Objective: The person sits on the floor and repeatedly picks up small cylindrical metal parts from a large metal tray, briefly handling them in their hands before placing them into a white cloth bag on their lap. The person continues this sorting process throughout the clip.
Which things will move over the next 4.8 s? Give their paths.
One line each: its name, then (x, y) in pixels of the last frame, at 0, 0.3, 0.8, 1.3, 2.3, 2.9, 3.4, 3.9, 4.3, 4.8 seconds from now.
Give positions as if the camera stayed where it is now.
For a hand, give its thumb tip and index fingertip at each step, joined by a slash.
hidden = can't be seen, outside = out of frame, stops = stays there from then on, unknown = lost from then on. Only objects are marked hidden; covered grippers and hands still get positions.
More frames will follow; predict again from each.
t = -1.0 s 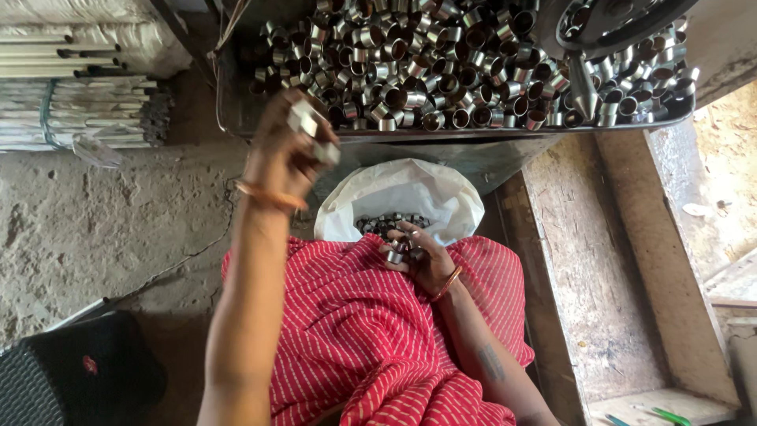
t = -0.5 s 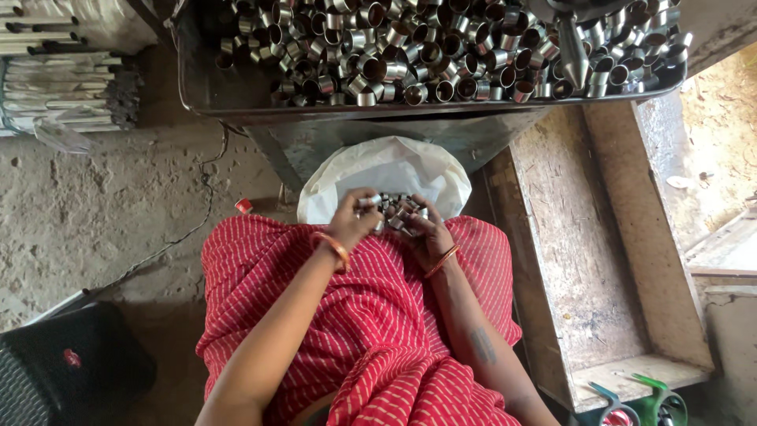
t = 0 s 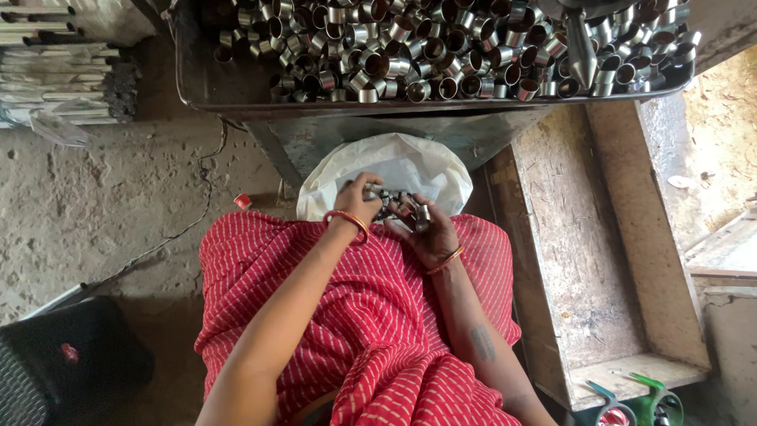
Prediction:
small bunch of shiny metal sleeves: (416, 215) (414, 217) (410, 220) (406, 224) (407, 227) (406, 228) (402, 224) (402, 226) (401, 227) (401, 217)
handful of shiny metal sleeves: hidden hidden hidden (264, 52) (337, 139) (373, 202) hidden hidden hidden hidden
handful of shiny metal sleeves: hidden hidden hidden hidden hidden hidden hidden (232, 42) (225, 55) (349, 205)
left hand: (379, 202)/(380, 185) (371, 190)/(379, 183) (317, 92)/(271, 63) (303, 95)/(273, 59) (325, 125)/(337, 105) (369, 192)/(379, 175) (360, 167)/(369, 156) (264, 93)/(247, 41) (247, 66)/(234, 40) (336, 182)/(350, 184)
right hand: (430, 203)/(414, 195) (442, 198)/(410, 196) (422, 195)/(400, 201) (417, 199)/(397, 205) (415, 204)/(394, 209) (416, 203)/(394, 208) (413, 201)/(400, 206) (413, 202)/(394, 210) (407, 205)/(392, 209) (400, 218)/(396, 198)

